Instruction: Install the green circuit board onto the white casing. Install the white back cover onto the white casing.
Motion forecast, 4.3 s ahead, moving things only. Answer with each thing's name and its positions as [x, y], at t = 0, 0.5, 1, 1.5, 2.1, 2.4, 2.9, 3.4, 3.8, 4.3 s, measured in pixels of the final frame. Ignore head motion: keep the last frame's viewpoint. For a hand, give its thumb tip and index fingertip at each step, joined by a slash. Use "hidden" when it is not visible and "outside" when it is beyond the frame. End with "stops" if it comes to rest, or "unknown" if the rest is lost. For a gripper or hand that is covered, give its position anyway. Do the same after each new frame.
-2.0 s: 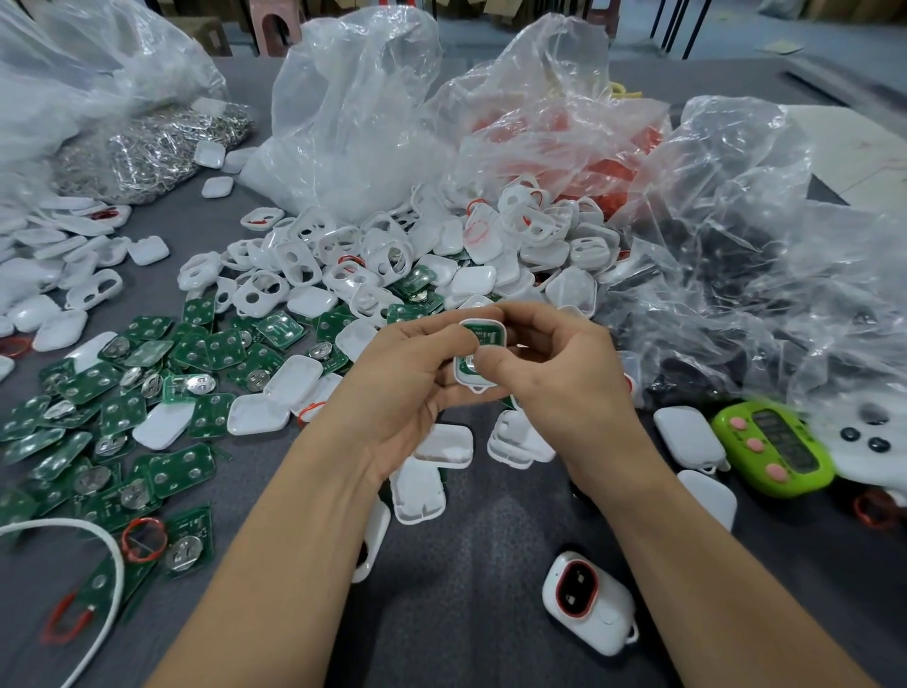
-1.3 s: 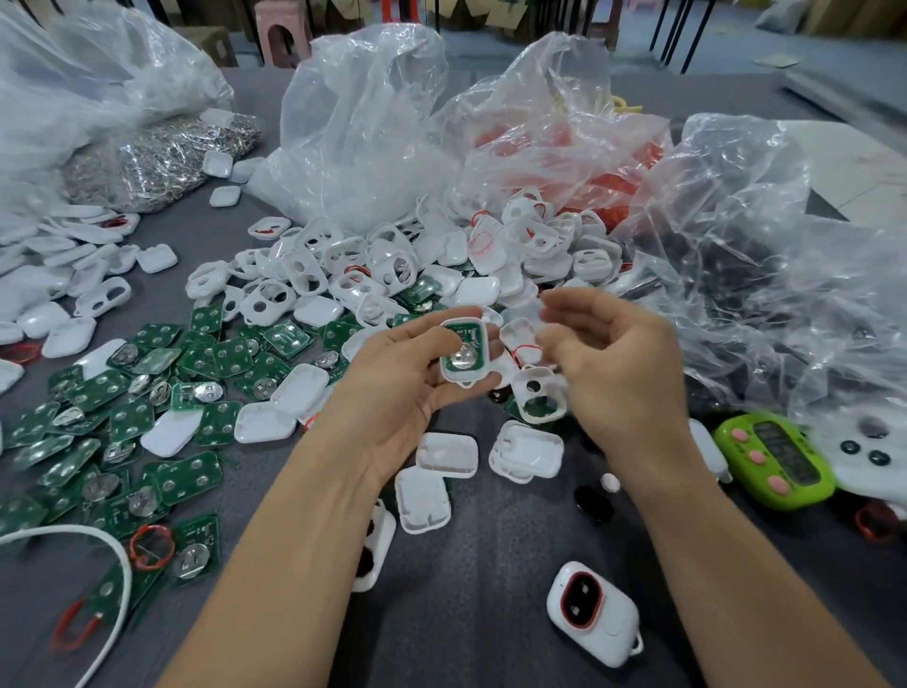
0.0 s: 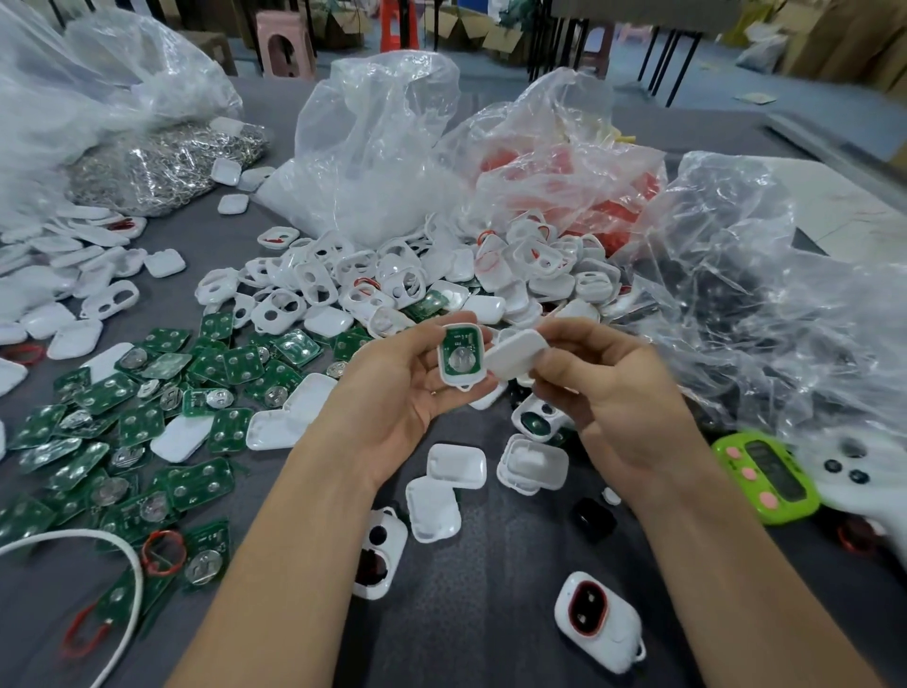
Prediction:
white casing with loop: [462, 365] [468, 370] [467, 366] [486, 387] [482, 376] [470, 369] [489, 385] [497, 386] stops
green circuit board: [461, 352] [468, 357] [466, 354] [481, 372] [481, 363] [470, 358] [487, 371] hidden hidden hidden
white back cover: [516, 355] [529, 338] [530, 342] [507, 379] [500, 540] [494, 537] [520, 360] [509, 375] stops
left hand: [444, 333]/[473, 327] [451, 343]/[481, 336] [449, 342]/[479, 336] [480, 362]/[515, 351] [460, 353]/[497, 340] [448, 346]/[482, 336] [477, 362]/[509, 349] [486, 361]/[520, 349] [487, 360]/[526, 349] [493, 363]/[531, 350]
right hand: [526, 361]/[530, 338] [528, 367]/[536, 355] [534, 377]/[523, 347] [515, 362]/[499, 340] [488, 442]/[508, 429] [489, 566]/[501, 487] [514, 398]/[520, 325] [512, 407]/[510, 335] [512, 412]/[508, 341] [514, 408]/[506, 343]

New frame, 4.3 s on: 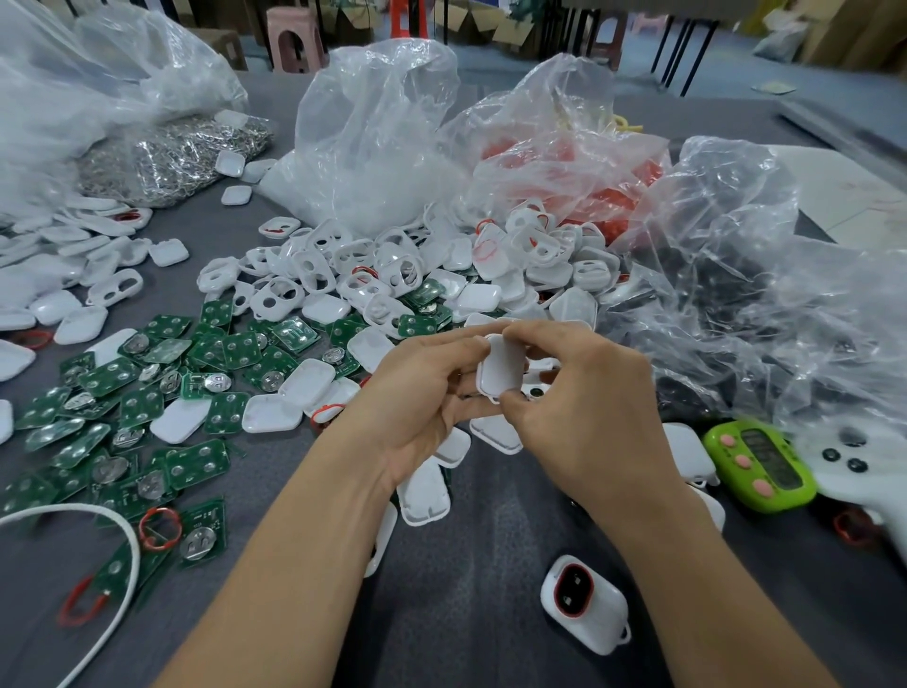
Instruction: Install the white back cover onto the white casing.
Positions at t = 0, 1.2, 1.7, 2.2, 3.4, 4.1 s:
white casing with loop: [495, 373] [506, 363] [520, 347] [511, 351] [508, 345] [509, 343]
white back cover: [500, 366] [508, 355] [522, 341] [512, 347] [507, 343] hidden
left hand: [486, 350]/[522, 337] [495, 339]/[523, 327] [508, 359]/[526, 326] [501, 361]/[513, 299] [518, 369]/[524, 304] [503, 345]/[503, 317]
right hand: [504, 394]/[497, 328] [517, 335]/[509, 327] [513, 370]/[516, 339] [524, 355]/[520, 331] [520, 341]/[504, 346] [519, 344]/[515, 337]

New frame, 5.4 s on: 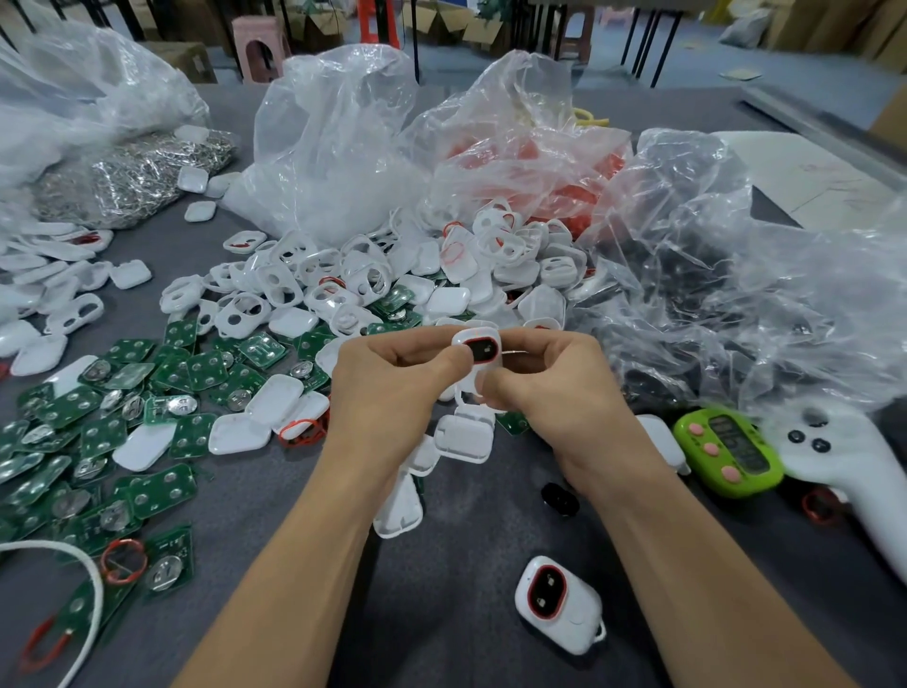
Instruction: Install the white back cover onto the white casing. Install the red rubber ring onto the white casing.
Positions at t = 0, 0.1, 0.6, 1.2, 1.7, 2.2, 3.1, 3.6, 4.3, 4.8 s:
white casing with loop: [478, 360] [474, 358] [516, 374] [545, 513] [511, 541] stops
white casing with two holes: [483, 401] [483, 401] [483, 401] [483, 401] [484, 402] [425, 340] [427, 336] [299, 301] [217, 298] [260, 295]
left hand: [476, 345]/[475, 329] [465, 346]/[466, 327] [470, 341]/[470, 331] [453, 346]/[462, 359] [353, 358]/[360, 312] [395, 337]/[412, 318] [415, 325]/[408, 298] [275, 284]/[311, 266] [185, 287]/[218, 258] [233, 276]/[271, 254]
right hand: [478, 386]/[463, 347] [478, 390]/[459, 346] [516, 395]/[501, 363] [555, 529]/[540, 503] [482, 405]/[459, 382] [441, 332]/[435, 323] [442, 343]/[437, 331] [449, 276]/[426, 265] [360, 285]/[329, 279] [442, 323]/[433, 324]

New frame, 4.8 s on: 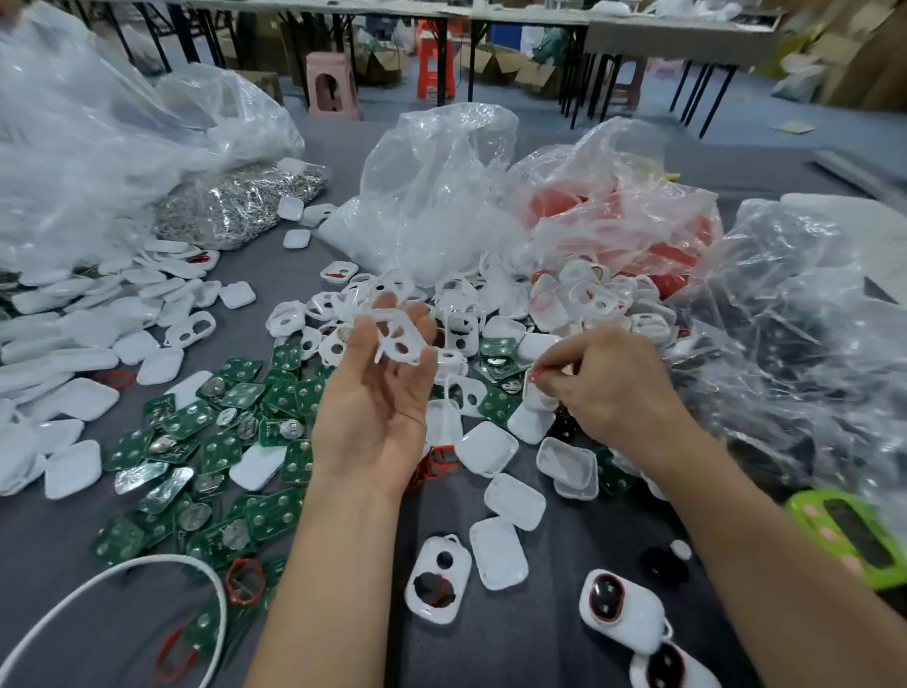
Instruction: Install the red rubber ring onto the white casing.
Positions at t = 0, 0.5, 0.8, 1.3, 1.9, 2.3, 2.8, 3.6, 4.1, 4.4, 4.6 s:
white casing with two holes: [397, 336] [518, 385] [554, 406] [557, 412] [564, 408] [559, 415] [567, 439] [547, 420] [554, 385] [538, 388] [524, 384]
red rubber ring: [537, 376] [552, 383] [539, 387] [541, 391] [543, 389] [526, 394] [539, 421] hidden hidden hidden [503, 374]
left hand: [373, 316]/[406, 298] [523, 389]/[528, 361] [549, 399]/[562, 371] [556, 407]/[568, 377] [562, 405]/[575, 374] [561, 424]/[560, 383] [575, 453]/[581, 404] [547, 415]/[565, 391] [562, 387]/[564, 344] [508, 381]/[532, 338] [495, 371]/[475, 293]
right hand: [540, 370]/[531, 370] [574, 377]/[565, 374] [566, 379]/[579, 380] [568, 386]/[579, 401] [571, 382]/[582, 397] [560, 388]/[573, 398] [567, 446]/[584, 421] [553, 428]/[535, 388] [572, 399]/[557, 377] [583, 393]/[572, 402] [571, 399]/[559, 397]

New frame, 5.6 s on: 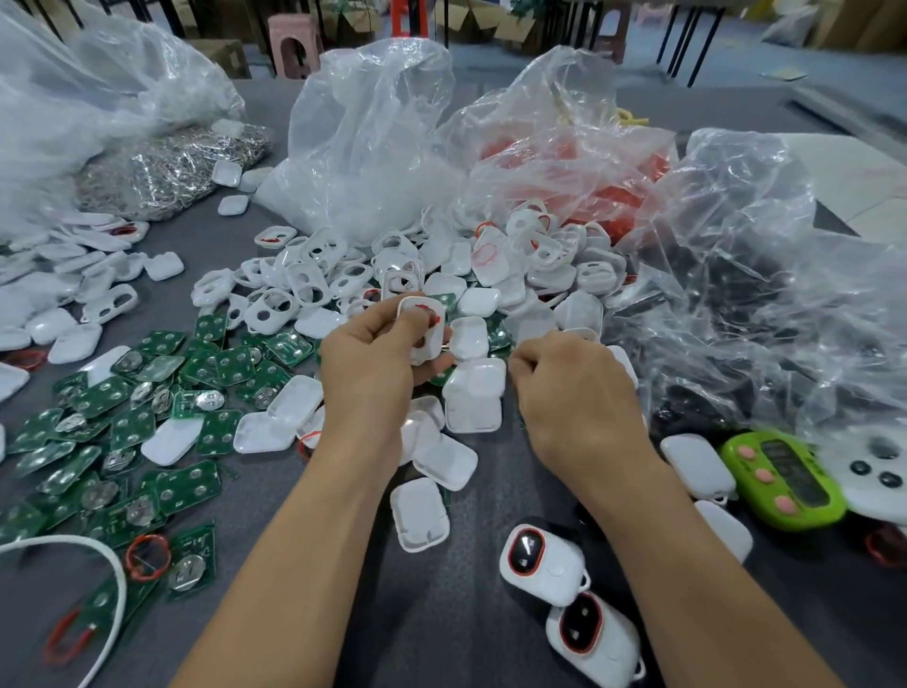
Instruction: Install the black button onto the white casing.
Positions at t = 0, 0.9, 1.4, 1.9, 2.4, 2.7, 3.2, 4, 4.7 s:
white casing with two holes: [421, 329] [497, 344] [494, 350] [502, 353] [495, 361] [492, 369] [502, 352] [503, 366] [492, 351]
black oval button: hidden [504, 336] [494, 346] [502, 343] [496, 356] [491, 362] [498, 340] [501, 352] [491, 341]
left hand: [421, 316]/[434, 307] [498, 345]/[503, 313] [491, 355]/[499, 325] [508, 348]/[505, 323] [489, 341]/[485, 327] [480, 350]/[477, 315] [496, 351]/[495, 323] [499, 363]/[507, 338] [488, 335]/[508, 327]
right hand: [520, 359]/[516, 379] [503, 336]/[504, 333] [503, 338]/[510, 364] [501, 364]/[518, 353] [494, 356]/[504, 355] [490, 362]/[500, 346] [503, 339]/[504, 338] [507, 346]/[508, 330] [500, 342]/[496, 328]

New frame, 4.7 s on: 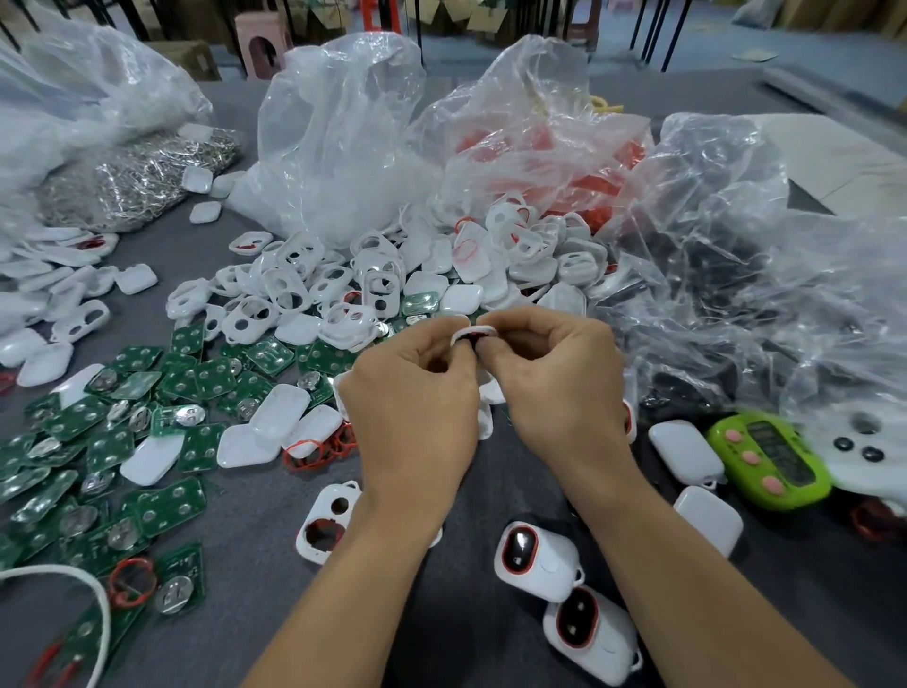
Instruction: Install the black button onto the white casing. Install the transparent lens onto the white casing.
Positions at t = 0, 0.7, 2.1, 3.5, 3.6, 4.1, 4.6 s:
white casing with two holes: [476, 350] [485, 335] [470, 338] [455, 343] [459, 346] [484, 357] [487, 349]
black oval button: [475, 340] [492, 325] [463, 328] [450, 333] [454, 335] [478, 346] [485, 337]
small round whitish lens: [602, 492] [602, 492] [602, 492] [602, 493] [599, 493] [520, 374] [495, 368]
left hand: [471, 335]/[490, 326] [484, 351]/[471, 308] [464, 345]/[470, 303] [443, 345]/[463, 311] [446, 347]/[465, 315] [475, 360]/[492, 320] [492, 371]/[497, 312]
right hand: [484, 340]/[479, 326] [507, 333]/[492, 310] [605, 348]/[584, 341] [608, 471]/[582, 473] [595, 478]/[577, 472] [522, 379]/[524, 378] [493, 355]/[494, 355]

